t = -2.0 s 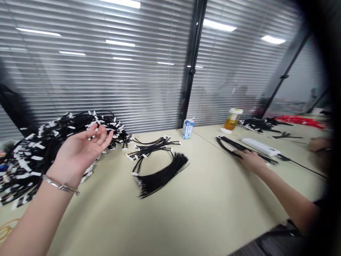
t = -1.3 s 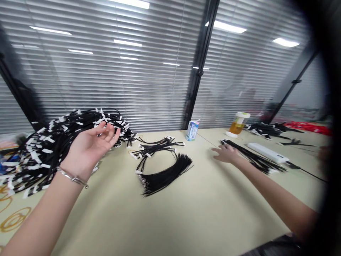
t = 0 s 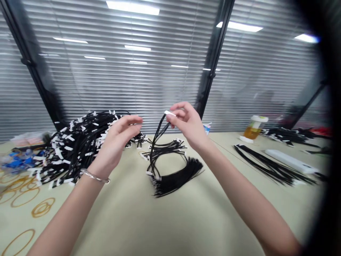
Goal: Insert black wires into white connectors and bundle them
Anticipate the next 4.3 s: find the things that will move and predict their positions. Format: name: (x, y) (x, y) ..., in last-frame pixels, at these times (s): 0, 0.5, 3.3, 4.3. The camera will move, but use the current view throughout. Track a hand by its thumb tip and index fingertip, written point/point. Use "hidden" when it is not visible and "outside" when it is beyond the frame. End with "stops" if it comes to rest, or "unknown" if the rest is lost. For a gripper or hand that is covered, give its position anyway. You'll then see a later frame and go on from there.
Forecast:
black wire harness with white connectors: (155, 142) (144, 173) (124, 129) (141, 122)
left hand: (141, 128)/(141, 120) (153, 143)/(158, 134) unknown
right hand: (169, 115)/(172, 111) (161, 122)/(160, 126) (163, 130)/(161, 135) (183, 115)/(174, 115)

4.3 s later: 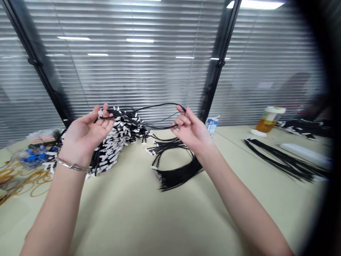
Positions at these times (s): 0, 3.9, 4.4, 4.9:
black wire harness with white connectors: (144, 116) hidden hidden (157, 182)
single black wire: hidden (164, 159) (209, 176) (191, 194)
right hand: (188, 106)/(178, 107) (163, 150)/(160, 154) (194, 110)/(182, 119) (150, 144)/(140, 152)

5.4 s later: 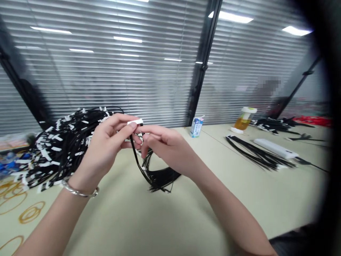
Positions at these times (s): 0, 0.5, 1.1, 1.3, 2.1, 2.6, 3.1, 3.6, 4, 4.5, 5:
black wire harness with white connectors: (142, 165) (154, 161) (128, 157) (116, 159) (127, 161) (117, 173) (125, 167) (154, 162) (154, 162) (155, 165) (149, 171)
single black wire: (173, 181) (183, 177) (235, 152) (234, 154) (222, 151) (218, 151) (213, 154) (185, 181) (180, 184) (179, 185) (171, 182)
left hand: (136, 125)/(139, 121) (135, 124)/(141, 122) (109, 112)/(109, 110) (105, 112)/(105, 109) (109, 112)/(109, 111) (111, 114)/(112, 115) (115, 115)/(118, 115) (133, 124)/(132, 125) (137, 126)/(135, 130) (137, 127)/(134, 134) (132, 129)/(133, 132)
right hand: (149, 138)/(134, 140) (152, 135)/(135, 130) (253, 83)/(252, 91) (252, 85)/(248, 93) (213, 99)/(215, 101) (203, 101)/(205, 105) (195, 105)/(196, 109) (154, 131)/(154, 135) (148, 136)/(150, 140) (148, 137)/(149, 139) (140, 140)/(146, 140)

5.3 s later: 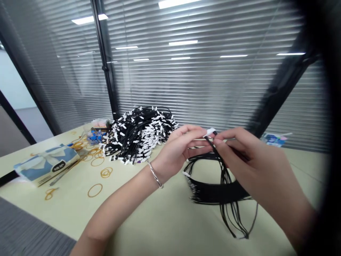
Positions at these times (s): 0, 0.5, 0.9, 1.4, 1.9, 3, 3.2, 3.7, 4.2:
black wire harness with white connectors: (226, 181) (225, 141) (230, 142) (239, 149) (239, 156) (238, 158) (238, 159) (238, 160) (236, 158)
single black wire: (257, 206) (283, 228) outside (244, 151) (237, 146) (236, 147) stops
left hand: (208, 130)/(206, 133) (212, 132)/(221, 120) (216, 133)/(225, 121) (223, 139)/(235, 126) (226, 143)/(241, 130) (220, 144)/(242, 133) (221, 144)/(242, 134) (222, 145)/(242, 134) (223, 146)/(245, 136)
right hand: (215, 144)/(218, 146) (232, 142)/(228, 146) (242, 146)/(236, 150) (248, 153)/(246, 156) (251, 153)/(249, 161) (256, 154)/(248, 160) (254, 156)/(247, 161) (252, 156)/(248, 164) (247, 155)/(247, 161)

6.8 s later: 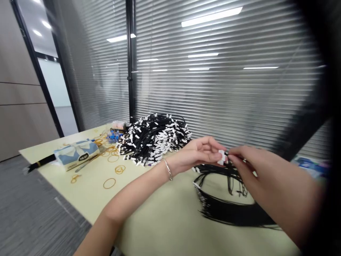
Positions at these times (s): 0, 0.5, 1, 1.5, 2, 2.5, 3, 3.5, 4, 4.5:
black wire harness with white connectors: (231, 174) (219, 173) (222, 175) (228, 161) (233, 161) stops
single black wire: hidden (268, 232) (277, 243) (279, 245) outside outside outside outside outside outside
left hand: (225, 158)/(225, 151) (219, 156)/(220, 151) (222, 155)/(224, 152) (226, 158)/(229, 152) (229, 157)/(232, 152) (231, 159)/(234, 154) stops

